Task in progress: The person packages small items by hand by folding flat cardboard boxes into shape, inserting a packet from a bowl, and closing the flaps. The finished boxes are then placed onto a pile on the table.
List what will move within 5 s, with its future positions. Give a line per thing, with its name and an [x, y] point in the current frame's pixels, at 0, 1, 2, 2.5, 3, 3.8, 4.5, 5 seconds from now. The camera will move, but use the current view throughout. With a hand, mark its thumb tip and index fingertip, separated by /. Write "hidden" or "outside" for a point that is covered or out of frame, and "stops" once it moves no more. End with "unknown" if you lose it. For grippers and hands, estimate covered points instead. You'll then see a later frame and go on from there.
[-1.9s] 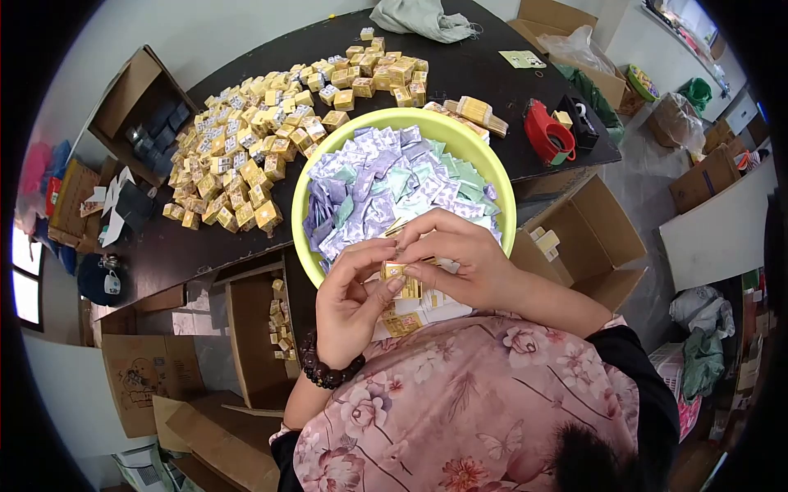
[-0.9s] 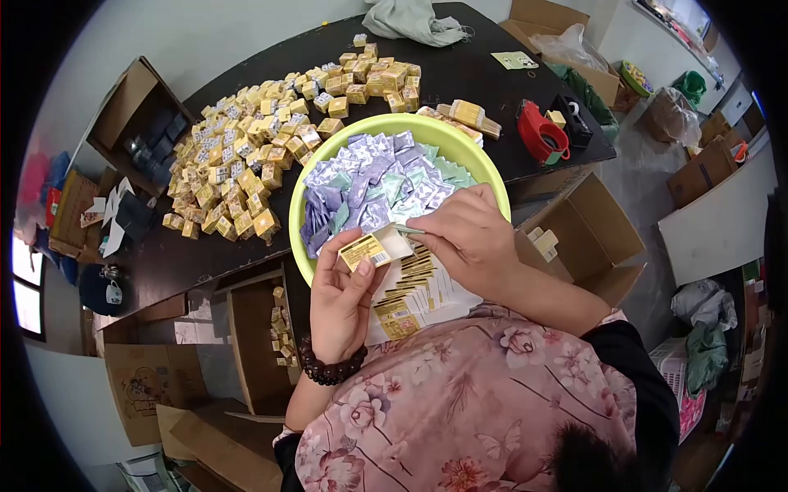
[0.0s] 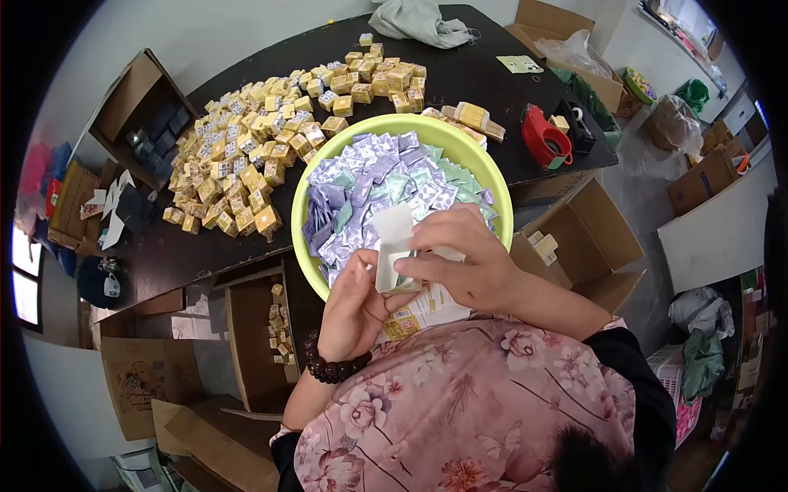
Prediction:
small yellow and white box: [394, 266] [383, 268] [383, 278] [376, 274] [370, 281] hidden hidden hidden
small yellow and white box: [403, 323] [403, 323] [403, 323] hidden hidden [399, 309] [389, 241] [402, 277]
left hand: [368, 271]/[379, 254] [382, 276]/[373, 229] [372, 271]/[387, 235] [346, 262]/[373, 232] [352, 277]/[380, 241] [250, 314]/[246, 307] [397, 267]/[372, 222] [400, 289]/[389, 255]
right hand: [426, 270]/[405, 262] [401, 280]/[391, 255] [401, 292]/[388, 276] [387, 309]/[381, 276] [393, 315]/[393, 292] [415, 295]/[409, 281] [411, 258]/[401, 218] [413, 282]/[405, 259]

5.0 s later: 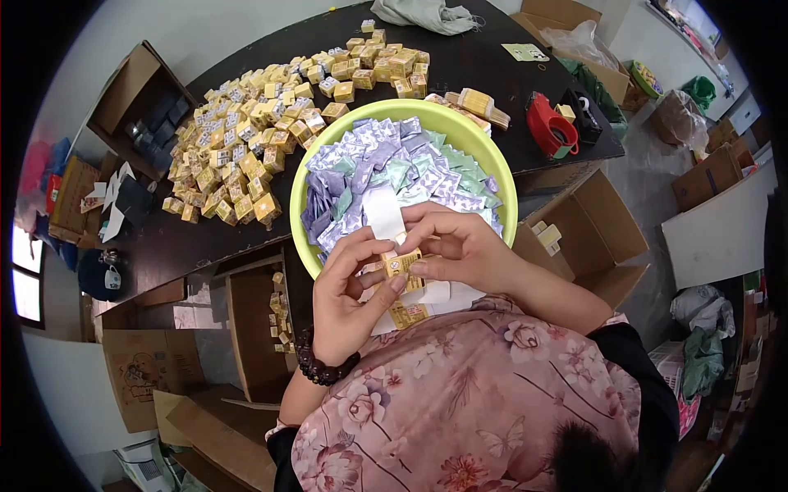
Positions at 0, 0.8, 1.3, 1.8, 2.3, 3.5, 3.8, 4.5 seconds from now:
small yellow and white box: [401, 267] [404, 272] [403, 278] [382, 273] [357, 266] [383, 266] [393, 265] [371, 269]
left hand: [400, 280]/[389, 244] [401, 283]/[379, 239] [396, 280]/[393, 253] [357, 264]/[366, 245] [345, 264]/[348, 253] [374, 277]/[385, 243] [376, 282]/[385, 237] [349, 273]/[350, 240]
right hand: [414, 272]/[406, 248] [415, 264]/[406, 252] [414, 270]/[406, 261] [429, 185]/[415, 174] [422, 249]/[418, 237] [398, 297]/[391, 271] [406, 287]/[407, 266] [396, 295]/[378, 268]

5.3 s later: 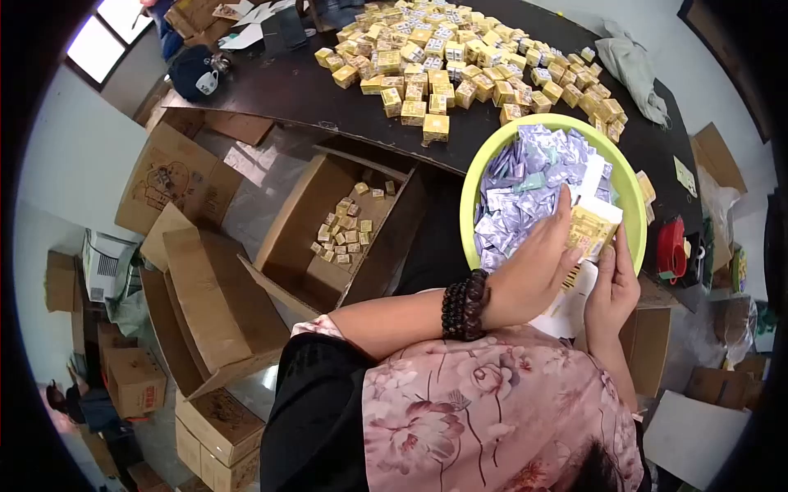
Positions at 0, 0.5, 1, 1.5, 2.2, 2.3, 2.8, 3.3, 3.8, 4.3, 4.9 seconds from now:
small yellow and white box: [589, 230] [592, 248] [601, 274] [605, 276] [598, 281] [600, 280] [594, 282] [577, 237] [590, 230] [592, 235] [600, 258]
green packet: hidden hidden hidden hidden hidden hidden hidden [636, 215] [595, 235] hidden hidden
left hand: [579, 256]/[560, 191] [573, 272]/[580, 214] [572, 289]/[587, 247] [576, 281]/[585, 237] [568, 281]/[587, 253] [569, 278]/[586, 251] [569, 264]/[577, 250] [553, 232]/[558, 204] [563, 234]/[561, 198] [560, 237]/[558, 190] [561, 243]/[571, 232]
right hand: [604, 251]/[613, 223] [581, 276]/[605, 232] [586, 293]/[601, 263] [592, 276]/[602, 267] [586, 279]/[589, 265] [594, 277]/[599, 265] [594, 271]/[594, 267] [634, 233]/[634, 220] [593, 269]/[594, 255] [585, 269]/[589, 260] [583, 289]/[587, 284]

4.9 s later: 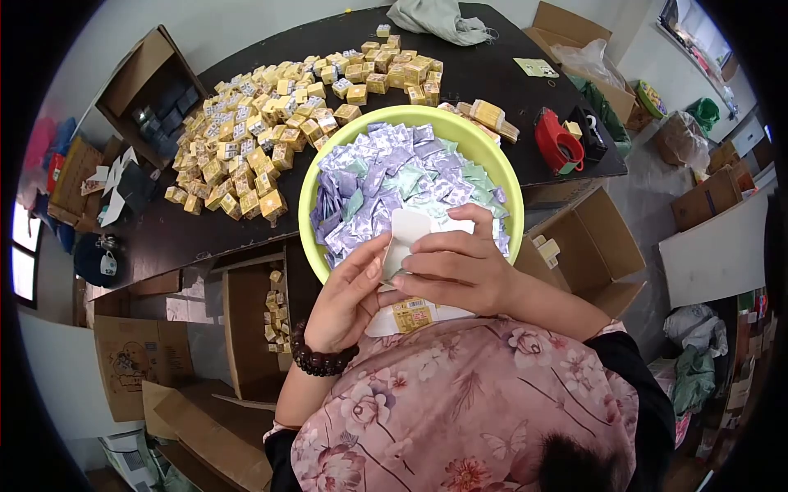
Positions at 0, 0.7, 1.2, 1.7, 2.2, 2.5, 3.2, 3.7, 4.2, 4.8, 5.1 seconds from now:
small yellow and white box: [400, 256] [408, 254] [397, 258] [271, 261] hidden hidden hidden hidden hidden hidden hidden
small yellow and white box: [412, 315] [412, 315] [412, 315] [412, 315] [415, 304] [422, 297] [423, 232] [425, 259] [427, 271] stops
left hand: [369, 261]/[387, 237] [391, 271]/[393, 230] [397, 274]/[382, 228] [270, 270]/[256, 247] [348, 299]/[341, 280] [378, 318]/[367, 294] [415, 257]/[410, 221] [412, 275]/[400, 230] [415, 283]/[400, 248] [414, 283]/[397, 240] [412, 280]/[400, 249]
right hand: [419, 285]/[410, 283] [413, 272]/[420, 257] [417, 264]/[405, 254] [412, 306]/[397, 277] [425, 297]/[423, 281] [430, 290]/[430, 278] [440, 241]/[433, 212] [431, 267]/[420, 243] [428, 269]/[437, 257] [427, 265]/[419, 249] [431, 259]/[428, 249]

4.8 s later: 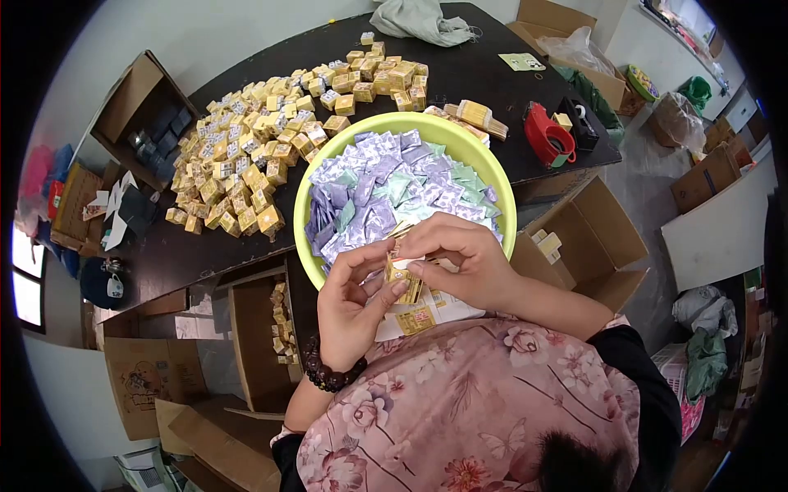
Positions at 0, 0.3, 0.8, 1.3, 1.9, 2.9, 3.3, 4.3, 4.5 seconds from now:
small yellow and white box: [403, 278] [406, 275] [405, 283] [408, 292] [389, 296] [399, 300] [392, 281] [380, 289] [264, 289]
left hand: [404, 289]/[385, 249] [402, 287]/[388, 257] [400, 283]/[392, 258] [398, 284]/[394, 268] [381, 309]/[382, 272] [387, 290]/[401, 258] [385, 282]/[395, 250] [361, 274]/[374, 251] [261, 294]/[246, 280]
right hand: [416, 271]/[405, 256] [419, 264]/[415, 255] [414, 278]/[404, 269] [415, 277]/[407, 267] [465, 185]/[462, 175] [416, 322]/[407, 303] [404, 293]/[409, 280] [397, 293]/[379, 267] [415, 314]/[395, 287]

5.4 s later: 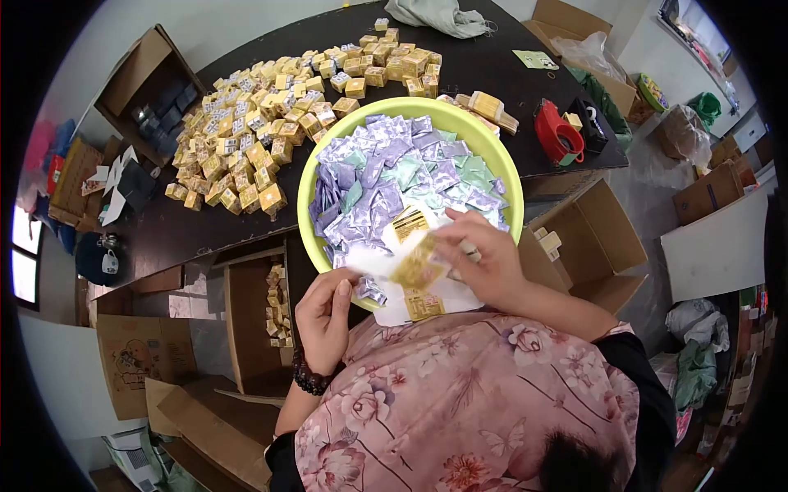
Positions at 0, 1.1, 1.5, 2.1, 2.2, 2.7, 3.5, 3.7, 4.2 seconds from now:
small yellow and white box: [419, 264] [411, 258] [411, 255] [411, 253] [412, 254] [416, 261] [415, 269] [415, 263] [382, 246]
left hand: [350, 284]/[357, 269] [408, 271]/[400, 235] [411, 265]/[384, 231] [409, 268]/[383, 230] [411, 268]/[385, 231] [411, 271]/[385, 229] [408, 274]/[401, 237] [405, 271]/[398, 237] [364, 250]/[369, 215]
right hand: [441, 251]/[431, 239] [423, 260]/[413, 240] [415, 246]/[421, 233] [415, 246]/[411, 233] [416, 240]/[413, 231] [422, 239]/[415, 238] [423, 263]/[408, 245] [422, 259]/[413, 241] [460, 156]/[443, 139]

